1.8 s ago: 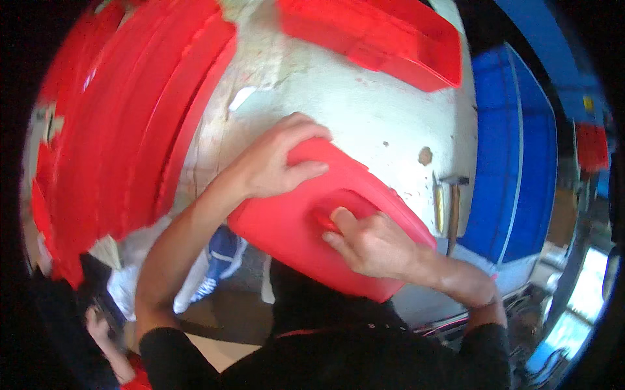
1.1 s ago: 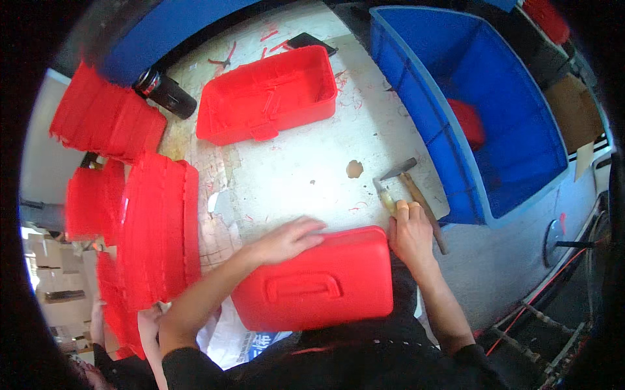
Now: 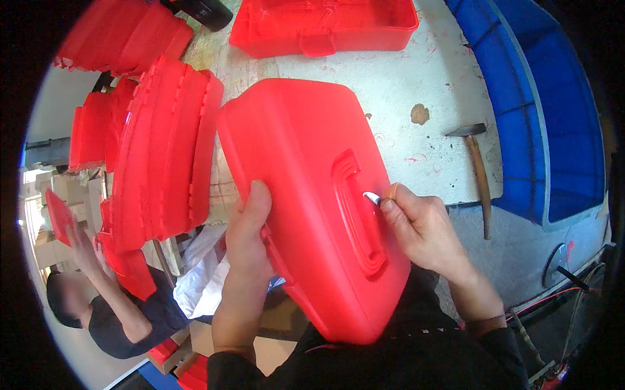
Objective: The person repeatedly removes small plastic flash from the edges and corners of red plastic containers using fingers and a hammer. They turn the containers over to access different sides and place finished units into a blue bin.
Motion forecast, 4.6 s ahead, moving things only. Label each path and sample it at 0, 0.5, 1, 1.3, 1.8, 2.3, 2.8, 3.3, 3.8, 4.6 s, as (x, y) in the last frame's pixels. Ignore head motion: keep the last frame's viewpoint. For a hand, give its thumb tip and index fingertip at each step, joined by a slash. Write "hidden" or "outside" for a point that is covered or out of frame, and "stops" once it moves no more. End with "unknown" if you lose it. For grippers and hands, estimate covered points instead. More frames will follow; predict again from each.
red plastic toolbox lid: hidden (311, 203) (313, 207) (245, 179) hidden (109, 148) (114, 164) stops
red plastic toolbox lid: (537, 111) (537, 111) (537, 111) (537, 111) (537, 111) (537, 111) (515, 100) hidden (304, 146) (313, 133)
yellow-handled trimming knife: (381, 202) (390, 238) (392, 218) (422, 180) (439, 139) stops
right hand: (385, 204)/(389, 207) (395, 243)/(403, 244) (380, 230)/(391, 218) (410, 189)/(417, 178) (489, 173)/(490, 158) (537, 99)/(532, 82) (491, 119)/(494, 89) unknown

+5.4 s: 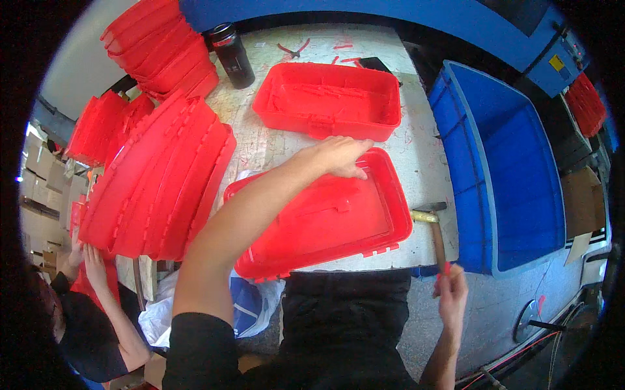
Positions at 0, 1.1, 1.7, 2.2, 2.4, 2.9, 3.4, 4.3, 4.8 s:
red plastic toolbox lid: (322, 214) (306, 245) (323, 255) (326, 253) (337, 254) (340, 256) (343, 258) (349, 258) (352, 253)
small red plastic strip: (446, 270) (357, 179) (336, 183) (345, 183) (345, 187) (339, 189) (343, 191) (364, 112) (309, 85)
left hand: (360, 171)/(367, 146) (318, 171)/(318, 154) (325, 186)/(317, 178) (328, 181)/(324, 169) (329, 185)/(328, 174) (329, 188)/(321, 185) (328, 188)/(323, 184) (342, 189)/(332, 183) (344, 186)/(334, 177)
right hand: (445, 273)/(444, 269) (364, 191)/(367, 181) (342, 192)/(350, 190) (343, 189)/(355, 192) (343, 191)/(355, 192) (339, 196)/(342, 203) (346, 196)/(340, 208) (368, 120)/(371, 125) (321, 90)/(325, 90)

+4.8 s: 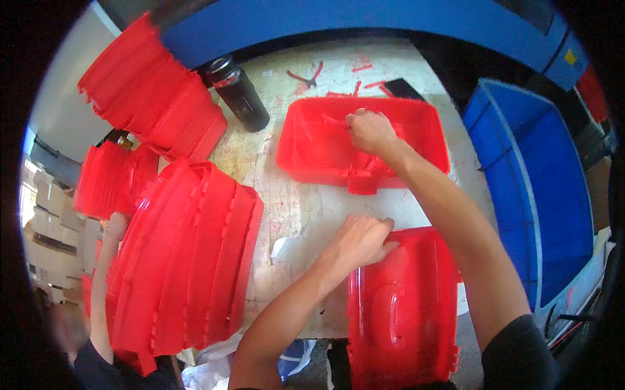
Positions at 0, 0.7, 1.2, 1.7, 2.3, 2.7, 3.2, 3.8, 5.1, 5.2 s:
red plastic toolbox lid: (402, 307) (401, 317) (399, 315) (399, 313) (401, 314) (409, 310) (408, 306) (410, 307) (387, 281) (383, 285)
small red plastic strip: hidden (412, 242) (395, 244) (395, 247) (393, 240) (393, 241) (391, 240) hidden hidden hidden
left hand: (392, 243)/(380, 233) (381, 227)/(385, 203) (390, 253)/(377, 241) (386, 246)/(375, 239) (384, 241)/(375, 233) (382, 241)/(375, 234) (379, 242)/(374, 235) (389, 251)/(378, 231) (459, 297)/(466, 289) (456, 255)/(470, 239)
right hand: (351, 128)/(355, 127) (415, 259)/(414, 247) (401, 253)/(407, 254) (399, 249)/(405, 254) (398, 242)/(403, 246) (397, 235)/(393, 245) (394, 236)/(389, 247) (424, 201)/(429, 201) (498, 284)/(500, 275) (509, 284)/(509, 280)

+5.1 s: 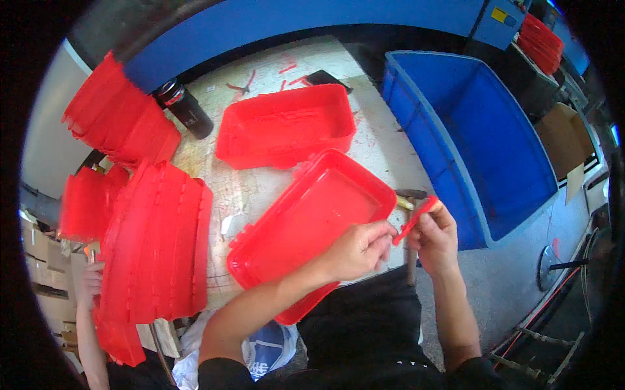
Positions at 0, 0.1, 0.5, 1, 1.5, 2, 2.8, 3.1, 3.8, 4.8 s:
red plastic toolbox lid: (308, 229) (310, 237) (310, 258) (337, 269) (339, 267) (335, 267) (340, 268) (338, 270) (338, 268) (312, 273)
yellow-handled trimming knife: (403, 202) (403, 202) (403, 202) (403, 202) (403, 202) (403, 202) (403, 202) (403, 202) (403, 202) (380, 186)
small red plastic strip: (414, 220) (428, 226) (406, 224) (336, 199) (335, 203) (334, 201) (329, 208) (326, 202) (321, 198) hidden
left hand: (384, 237)/(390, 229) (374, 201)/(383, 183) (320, 182)/(314, 174) (319, 210)/(308, 201) (322, 208)/(315, 203) (325, 209)/(312, 202) (319, 207)/(311, 203) (317, 206)/(310, 203) (313, 200)/(308, 200) (262, 216)/(263, 195)
right hand: (418, 216)/(419, 208) (437, 217)/(437, 214) (411, 213)/(416, 203) (334, 198)/(345, 194) (347, 212)/(350, 209) (347, 203)/(346, 194) (333, 203)/(329, 213) (331, 200)/(334, 207) (327, 200)/(330, 202) (366, 216)/(361, 207)

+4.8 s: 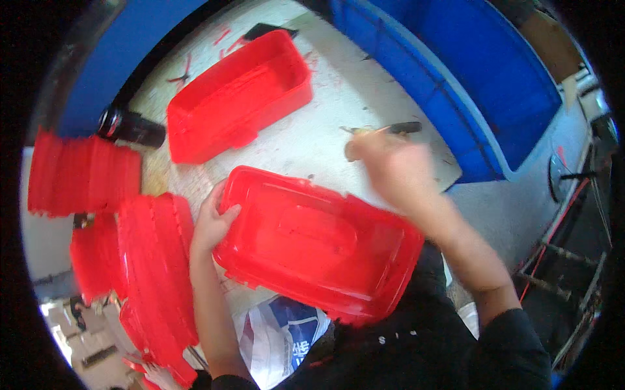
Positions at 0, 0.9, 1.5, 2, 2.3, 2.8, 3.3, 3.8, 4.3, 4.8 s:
red plastic toolbox lid: (317, 242) (304, 225) (305, 223) (308, 223) (304, 229) (304, 238) (307, 233) (305, 228) (304, 230) (305, 238)
yellow-handled trimming knife: (359, 132) (381, 153) (358, 161) (409, 216) (384, 171) (369, 144) (416, 202) (423, 182) (397, 169) (364, 153)
wooden-handled hammer: (403, 141) (403, 141) (403, 141) (403, 141) (403, 141) (403, 141) (403, 141) (415, 160) (347, 61) (352, 64)
left hand: (242, 205)/(236, 181) (297, 161)/(282, 148) (306, 163)/(289, 168) (304, 159)/(287, 167) (305, 157)/(290, 163) (308, 150)/(296, 155) (305, 148)/(291, 153) (304, 153)/(290, 159) (309, 158)/(293, 164) (315, 159)/(298, 164)
right hand: (354, 172)/(344, 164) (380, 151)/(378, 152) (357, 156)/(369, 175) (410, 227)/(413, 235) (394, 174)/(398, 176) (369, 143)/(382, 149) (420, 199)/(434, 203) (419, 192)/(428, 164) (360, 92)/(361, 87) (370, 152)/(375, 151)

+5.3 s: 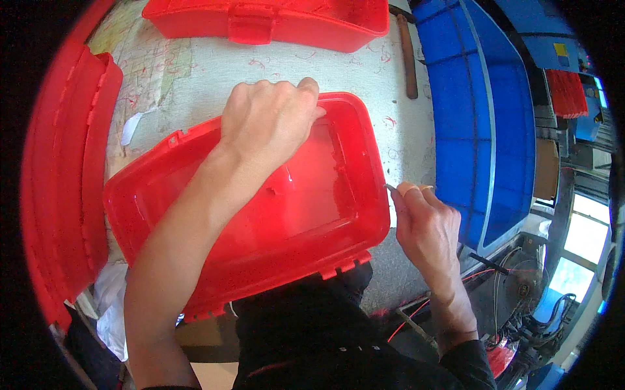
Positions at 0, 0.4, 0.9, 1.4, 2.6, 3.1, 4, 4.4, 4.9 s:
red plastic toolbox lid: (252, 205) (255, 201) (259, 197) (249, 188) (260, 211) (263, 210) (247, 205) (251, 203) (258, 204)
yellow-handled trimming knife: (394, 190) (410, 225) (402, 152) (409, 215) (369, 209) (340, 310) (395, 212) (374, 271) (376, 211)
left hand: (316, 111)/(294, 97) (317, 109)/(294, 97) (309, 106)/(280, 97) (289, 100)/(266, 86) (319, 156)/(297, 129) (334, 151)/(303, 125) (349, 147)/(321, 119) (344, 145)/(318, 121) (342, 147)/(308, 126)
right hand: (395, 193)/(401, 194) (405, 231)/(412, 225) (391, 148)/(395, 157) (400, 218)/(407, 224) (370, 211)/(358, 226) (344, 303)/(341, 302) (397, 217)/(402, 223) (379, 276)/(383, 279) (382, 208)/(367, 220)

